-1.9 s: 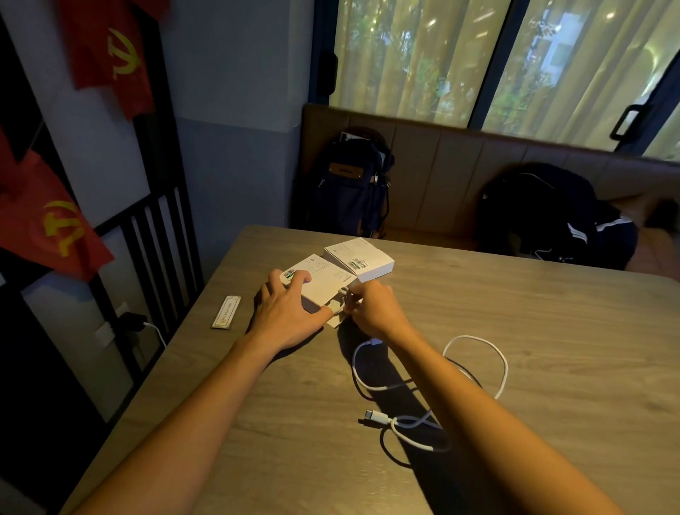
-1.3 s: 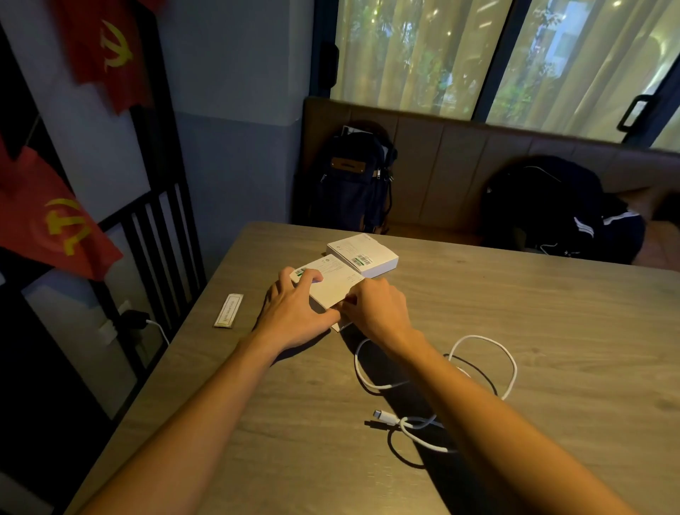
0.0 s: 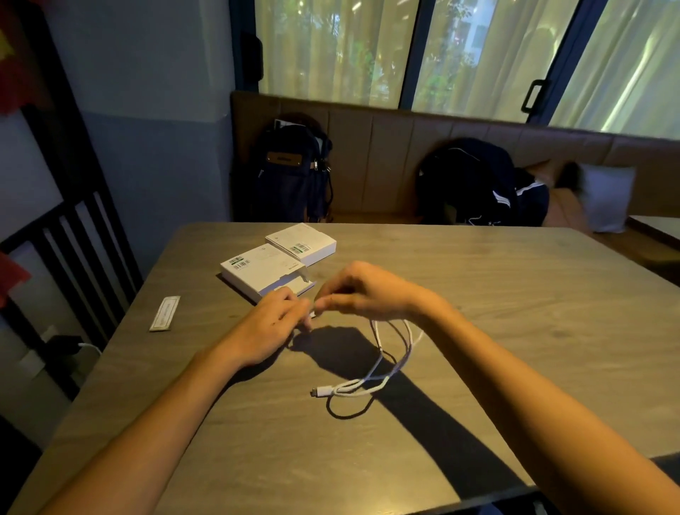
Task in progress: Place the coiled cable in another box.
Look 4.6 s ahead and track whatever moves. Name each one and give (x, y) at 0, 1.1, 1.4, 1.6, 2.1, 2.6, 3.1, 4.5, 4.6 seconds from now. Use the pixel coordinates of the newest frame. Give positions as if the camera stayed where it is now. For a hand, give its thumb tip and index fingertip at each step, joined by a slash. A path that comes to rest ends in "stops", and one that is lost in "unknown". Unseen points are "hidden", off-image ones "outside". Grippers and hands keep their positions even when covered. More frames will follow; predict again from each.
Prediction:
white USB cable: (372, 359) (334, 305) (305, 287) (331, 301) (320, 350) (331, 321) (344, 283) (308, 290) (305, 284)
left hand: (310, 299)/(307, 322) (302, 280)/(299, 320) (272, 256)/(246, 284) (269, 249)/(253, 281) (318, 266)/(337, 256) (301, 272)/(305, 288) (287, 262)/(274, 298) (293, 265)/(291, 298) (283, 256)/(291, 277)
right hand: (318, 304)/(317, 311) (307, 292)/(314, 276) (318, 304)/(319, 301) (336, 315)/(323, 305) (305, 330)/(315, 323) (342, 304)/(324, 293) (395, 294)/(373, 302) (330, 250)/(318, 245) (325, 276)/(317, 270)

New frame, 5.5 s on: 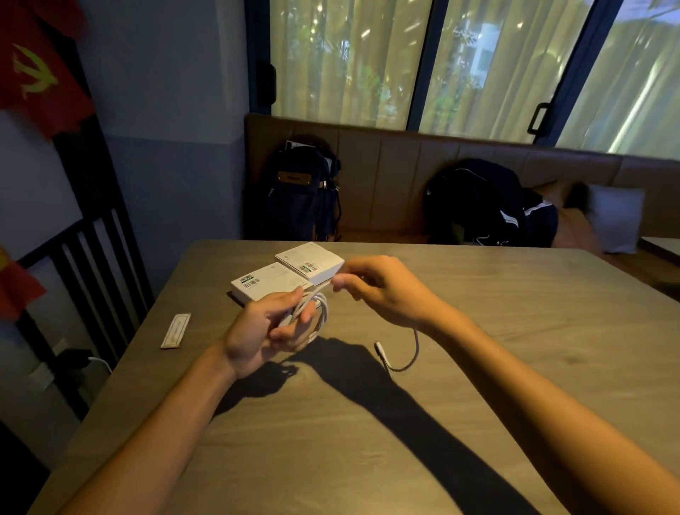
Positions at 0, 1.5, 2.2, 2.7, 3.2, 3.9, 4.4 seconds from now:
white USB cable: (317, 308) (306, 312) (309, 310) (310, 311) (313, 324) (313, 314) (319, 321)
left hand: (303, 288)/(313, 321) (295, 278)/(284, 313) (291, 278)/(310, 286) (302, 275)/(307, 314) (313, 285)/(328, 316) (306, 282)/(325, 301) (311, 283)/(319, 327)
right hand: (331, 279)/(335, 291) (321, 298)/(306, 289) (305, 314)/(318, 296) (317, 303)/(321, 285) (322, 328)/(309, 321) (334, 305)/(322, 310) (324, 327)/(333, 307)

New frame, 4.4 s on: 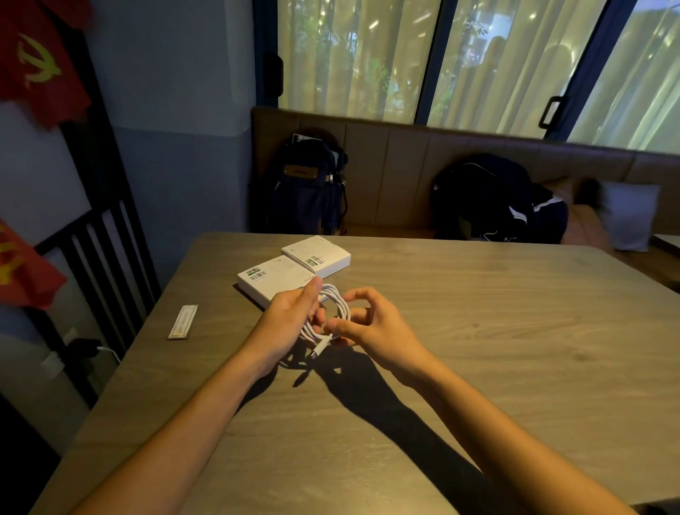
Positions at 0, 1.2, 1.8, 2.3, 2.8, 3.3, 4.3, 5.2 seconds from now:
white USB cable: (325, 314) (322, 289) (316, 294) (315, 301) (310, 300) (305, 307) (301, 308) (296, 307)
left hand: (317, 276)/(326, 320) (311, 294)/(320, 289) (315, 299)/(321, 296) (299, 312)/(307, 294) (261, 285)/(272, 270) (279, 306)/(263, 273) (280, 304)/(264, 273) (280, 314)/(273, 277)
right hand: (330, 321)/(339, 300) (339, 292)/(333, 260) (328, 292)/(327, 269) (330, 295)/(323, 283) (330, 291)/(323, 285) (321, 299)/(318, 303) (311, 303)/(312, 300) (309, 306)/(313, 295)

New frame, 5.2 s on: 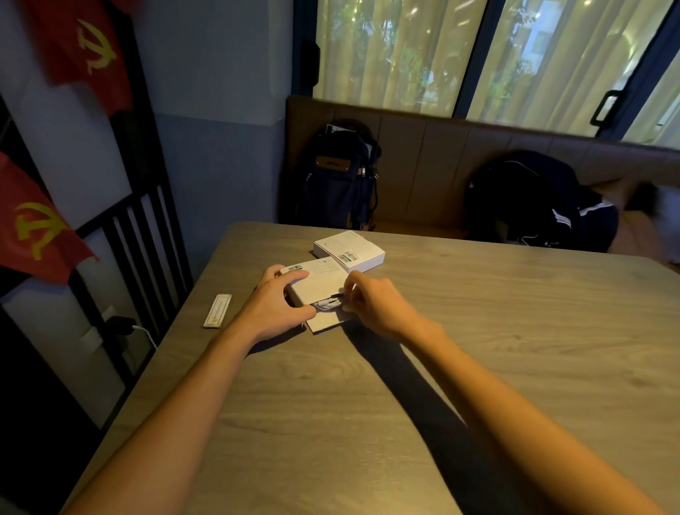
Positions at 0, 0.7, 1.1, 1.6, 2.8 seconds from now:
left hand: (312, 310)/(306, 271) (315, 322)/(315, 281) (333, 316)/(316, 280) (323, 310)/(311, 277) (320, 313)/(311, 276)
right hand: (342, 304)/(347, 292) (343, 305)/(351, 291) (338, 305)/(359, 302) (347, 311)/(353, 298) (346, 296)/(349, 289)

